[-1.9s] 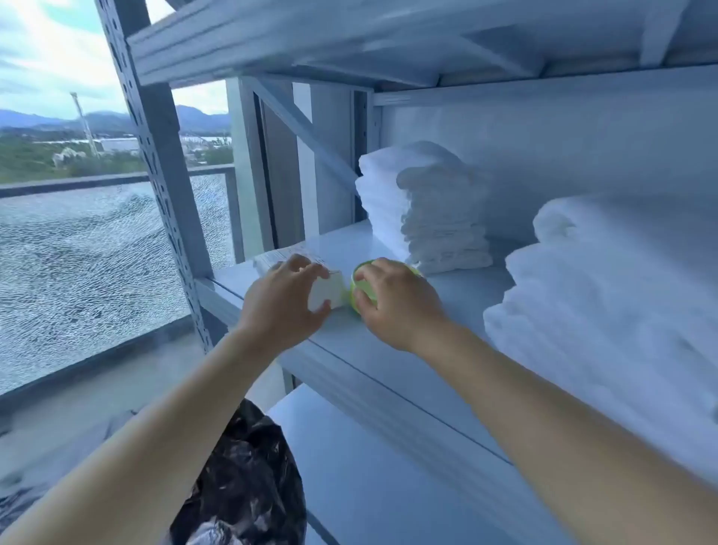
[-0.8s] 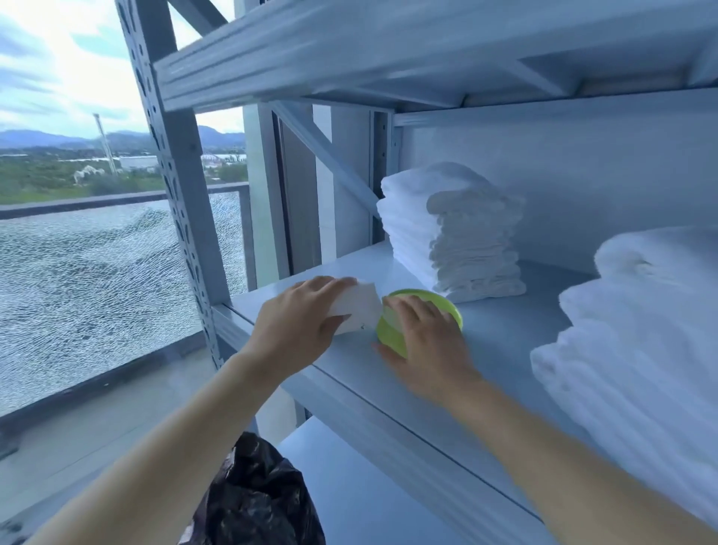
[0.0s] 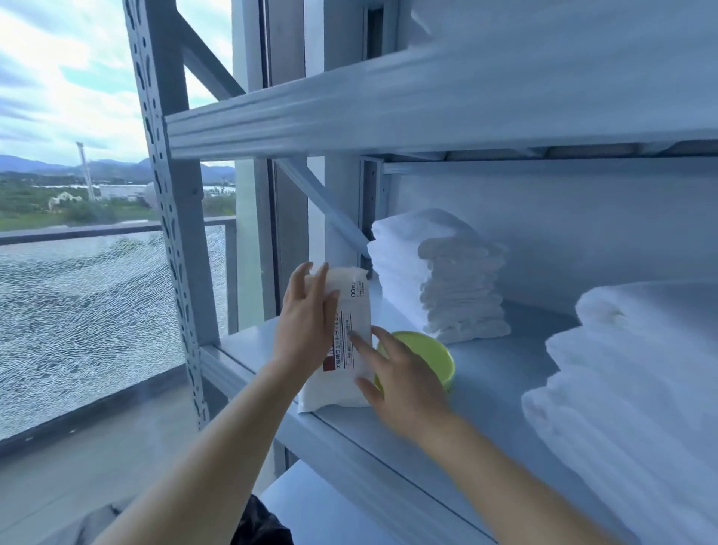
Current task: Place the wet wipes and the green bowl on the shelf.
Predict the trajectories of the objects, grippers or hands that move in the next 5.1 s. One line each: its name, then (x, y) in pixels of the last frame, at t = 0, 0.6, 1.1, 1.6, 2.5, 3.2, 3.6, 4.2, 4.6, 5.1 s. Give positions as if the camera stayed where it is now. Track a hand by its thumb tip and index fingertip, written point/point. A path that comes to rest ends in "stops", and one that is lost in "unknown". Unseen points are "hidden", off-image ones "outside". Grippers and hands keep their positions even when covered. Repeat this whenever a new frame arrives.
left hand: (332, 291)/(327, 264) (347, 348)/(354, 335) (350, 374)/(356, 343) (341, 371)/(351, 335) (384, 397)/(399, 363) (388, 405)/(415, 382) (407, 380)/(428, 345) (435, 340)/(442, 319) (415, 314)/(420, 308) (389, 336)/(396, 349)
right hand: (355, 374)/(349, 326) (372, 379)/(376, 351) (389, 386)/(381, 350) (393, 387)/(384, 352) (430, 416)/(432, 365) (435, 406)/(427, 368) (442, 397)/(440, 350) (472, 359)/(466, 320) (474, 370)/(460, 327) (463, 398)/(437, 375)

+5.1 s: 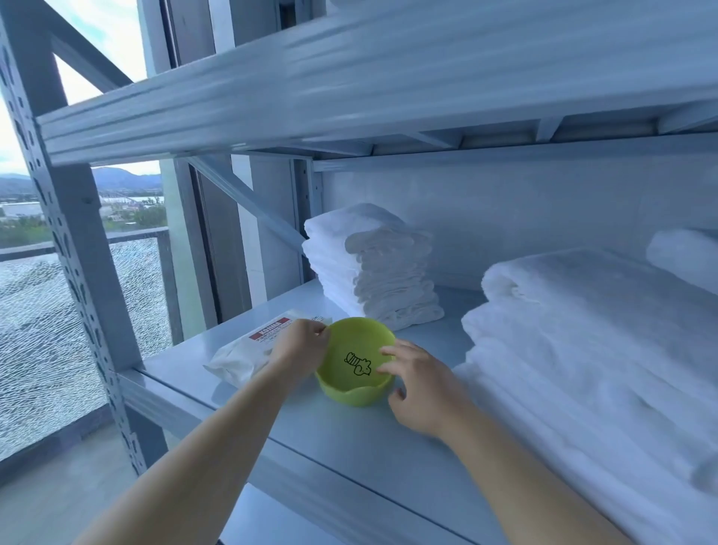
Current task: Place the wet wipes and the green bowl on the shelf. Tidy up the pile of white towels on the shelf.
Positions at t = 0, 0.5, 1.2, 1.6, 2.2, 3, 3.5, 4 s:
lime green bowl: (357, 361) (358, 372) stops
left hand: (322, 333)/(330, 346) (345, 359)/(340, 345) (348, 364)/(339, 347) (345, 318)/(342, 297) (359, 289)/(339, 250) (368, 287)/(365, 228) (354, 280)/(373, 243) (334, 282)/(349, 248)
right hand: (394, 384)/(370, 365) (379, 392)/(375, 374) (361, 391)/(370, 383) (383, 319)/(382, 318) (403, 252)/(396, 232) (397, 271)/(382, 223) (410, 257)/(396, 239) (391, 259)/(381, 239)

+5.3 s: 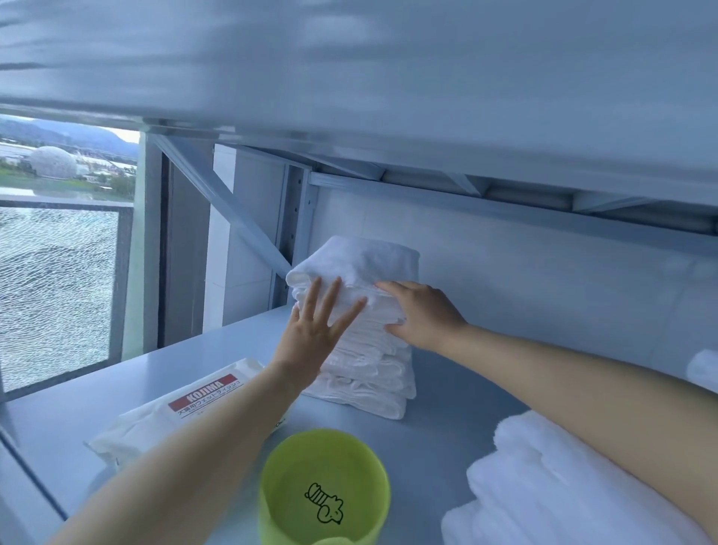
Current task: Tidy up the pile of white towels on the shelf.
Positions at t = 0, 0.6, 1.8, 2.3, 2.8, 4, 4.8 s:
tall stack of small white towels: (357, 326) (353, 325) (346, 312) stops
stack of large white towels: (550, 488) (550, 488) outside outside outside outside outside
left hand: (327, 365)/(357, 296) (321, 345)/(342, 280) (523, 444)/(616, 409) outside unknown
right hand: (383, 325)/(376, 278) (375, 316)/(371, 284) (630, 406)/(619, 395) outside outside unknown

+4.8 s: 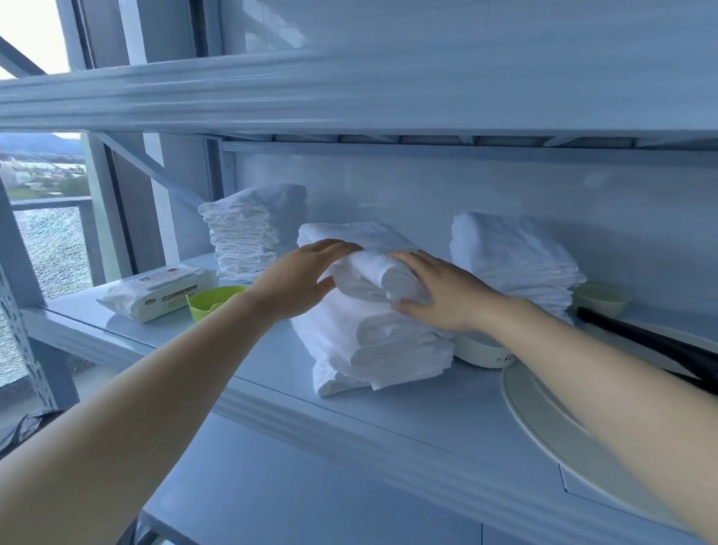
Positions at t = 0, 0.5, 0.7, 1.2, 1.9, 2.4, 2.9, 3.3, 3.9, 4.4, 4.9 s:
stack of large white towels: (374, 311) (374, 310) (375, 310) (373, 308) (364, 302) (348, 295) (336, 290) (338, 288) (317, 288) stops
left hand: (332, 276)/(361, 240) (315, 342)/(353, 262) (331, 327)/(355, 256) (328, 340)/(351, 261) (336, 323)/(336, 258) (300, 319)/(307, 235) (286, 307)/(303, 262) (284, 280)/(315, 248) (433, 271)/(445, 245) (524, 285)/(524, 249) (497, 287)/(525, 253)
right hand: (392, 302)/(386, 250) (397, 351)/(375, 263) (398, 328)/(379, 257) (384, 352)/(377, 258) (373, 355)/(368, 259) (353, 335)/(344, 264) (318, 315)/(314, 262) (316, 315)/(322, 259) (469, 298)/(474, 268) (545, 290)/(544, 251) (536, 296)/(532, 246)

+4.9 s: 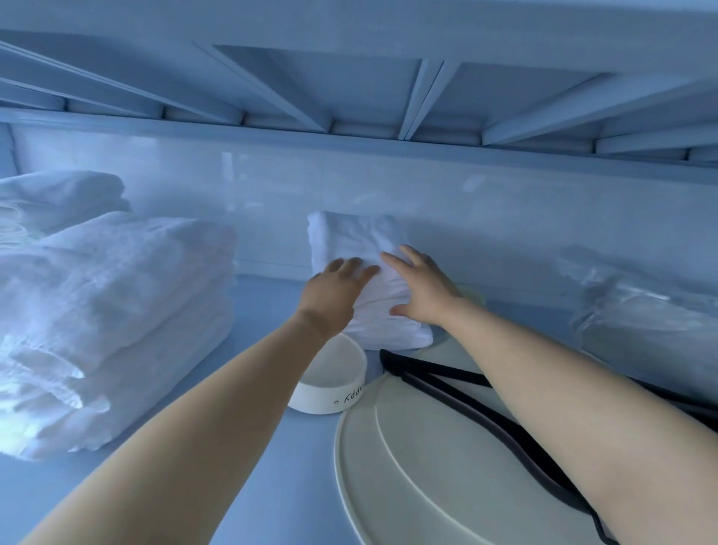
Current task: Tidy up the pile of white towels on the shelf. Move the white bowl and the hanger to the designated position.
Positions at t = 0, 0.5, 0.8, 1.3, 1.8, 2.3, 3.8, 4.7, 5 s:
short stack of small white towels: (370, 281) (356, 282) stops
white pet bowl: (328, 374) (328, 374) (328, 374) (328, 374) (315, 374) (321, 371) (286, 356) (274, 378) (275, 393)
left hand: (346, 301)/(375, 260) (320, 299)/(345, 265) (329, 309)/(337, 265) (332, 308)/(343, 261) (298, 344)/(309, 336) (310, 377)/(318, 357) (280, 329)/(258, 342) (261, 397)/(265, 374) (253, 414)/(268, 391)
right hand: (390, 309)/(384, 251) (378, 320)/(380, 256) (368, 319)/(369, 262) (379, 309)/(381, 260) (310, 368)/(310, 328) (308, 416)/(324, 365) (273, 436)/(279, 394) (305, 393)/(298, 393) (291, 414)/(288, 407)

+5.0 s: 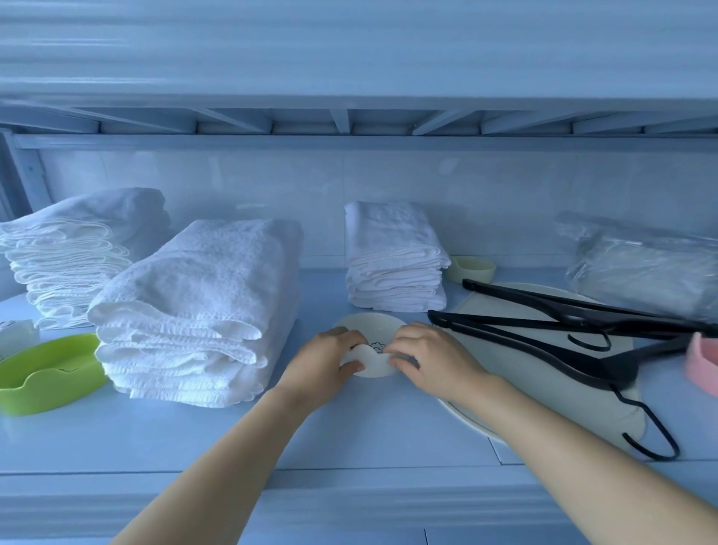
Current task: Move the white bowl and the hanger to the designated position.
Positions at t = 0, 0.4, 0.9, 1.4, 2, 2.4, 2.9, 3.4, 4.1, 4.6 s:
black clothes hanger: (589, 363) (589, 363) (589, 363) (589, 363) (589, 363) (612, 353) (596, 372) (578, 388) stops
black clothes hanger: (586, 314) (586, 314) (586, 314) (586, 314) (586, 314) (606, 312) (597, 320) (592, 325) (577, 328) (577, 328)
left hand: (360, 361)/(366, 344) (376, 363)/(364, 351) (375, 352)/(374, 341) (441, 280)/(440, 270) (499, 307)/(496, 297) (495, 317)/(493, 316) (493, 315)/(484, 304) (501, 292)/(493, 276) (494, 277)/(487, 268) (481, 286)/(476, 279)
right hand: (392, 355)/(385, 352) (389, 370)/(393, 356) (388, 366)/(391, 331) (460, 295)/(460, 267) (516, 306)/(507, 293) (523, 307)/(516, 289) (548, 319)/(519, 297) (531, 299)/(522, 288) (497, 277)/(488, 268) (484, 279)/(477, 259)

